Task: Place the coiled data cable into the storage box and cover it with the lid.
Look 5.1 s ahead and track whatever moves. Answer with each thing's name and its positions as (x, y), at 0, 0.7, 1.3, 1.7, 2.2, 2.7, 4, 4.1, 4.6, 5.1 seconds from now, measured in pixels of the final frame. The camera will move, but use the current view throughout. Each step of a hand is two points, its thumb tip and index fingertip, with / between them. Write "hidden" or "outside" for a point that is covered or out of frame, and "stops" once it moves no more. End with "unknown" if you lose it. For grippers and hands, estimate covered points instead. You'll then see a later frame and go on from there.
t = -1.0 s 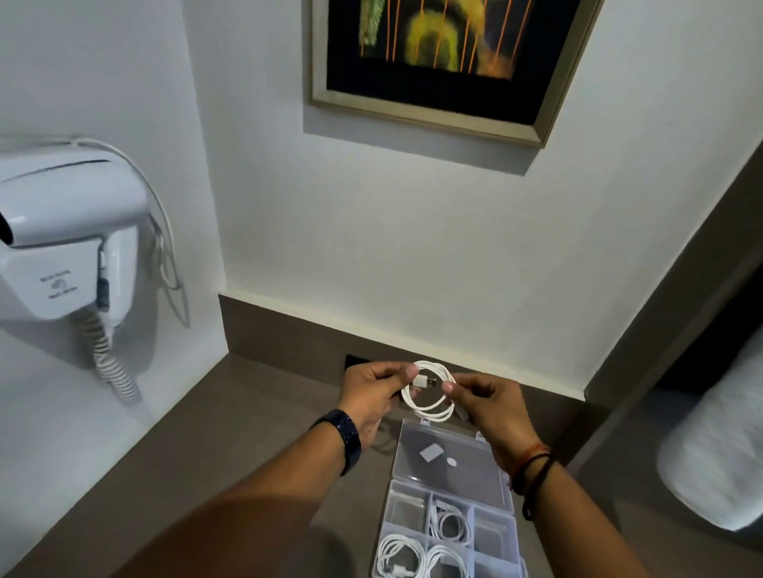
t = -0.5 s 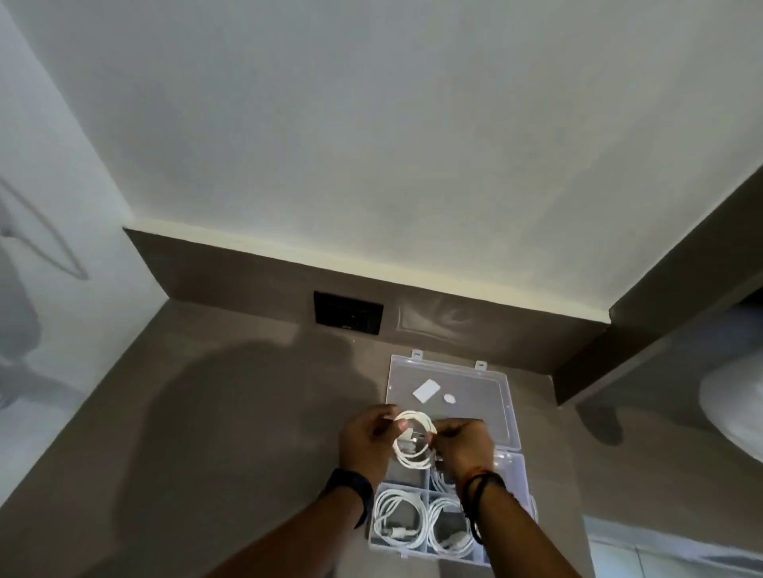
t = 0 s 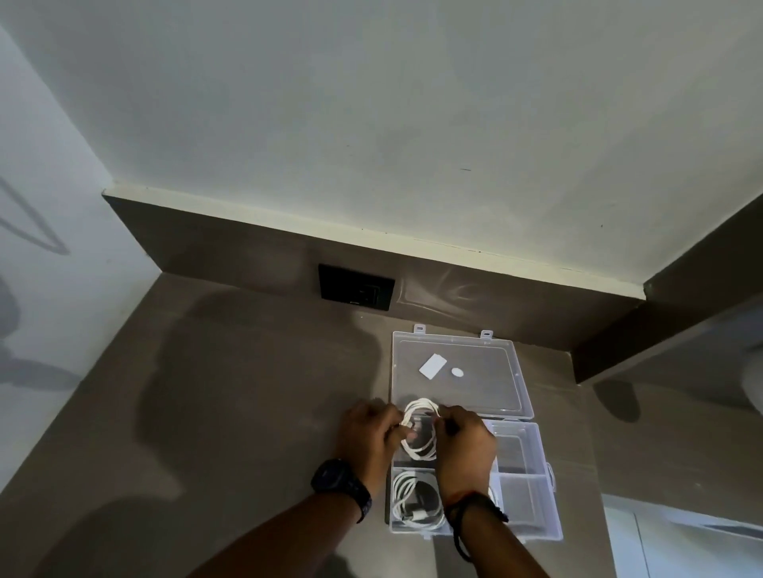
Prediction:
coiled white data cable: (421, 429) (410, 455) (410, 455) (408, 442) (392, 431) stops
clear plastic storage box with hinged lid: (470, 443) (470, 443) (470, 443) (463, 457) (447, 449) (442, 443) (444, 469) (440, 465) (438, 455) (471, 374)
left hand: (409, 427)/(401, 429) (401, 440)/(402, 438) (400, 484)/(398, 467) (392, 455)/(388, 450) (387, 404)/(389, 403) (405, 376)/(389, 378) (403, 536)/(401, 473) (400, 512)/(406, 454) (394, 484)/(404, 438) (425, 399)/(435, 364)
right hand: (443, 418)/(434, 412) (425, 457)/(418, 447) (423, 457)/(423, 459) (420, 437)/(418, 441) (415, 413)/(412, 415) (417, 381)/(434, 390) (460, 547)/(472, 473) (464, 542)/(471, 478) (474, 505)/(476, 497) (483, 428)/(498, 390)

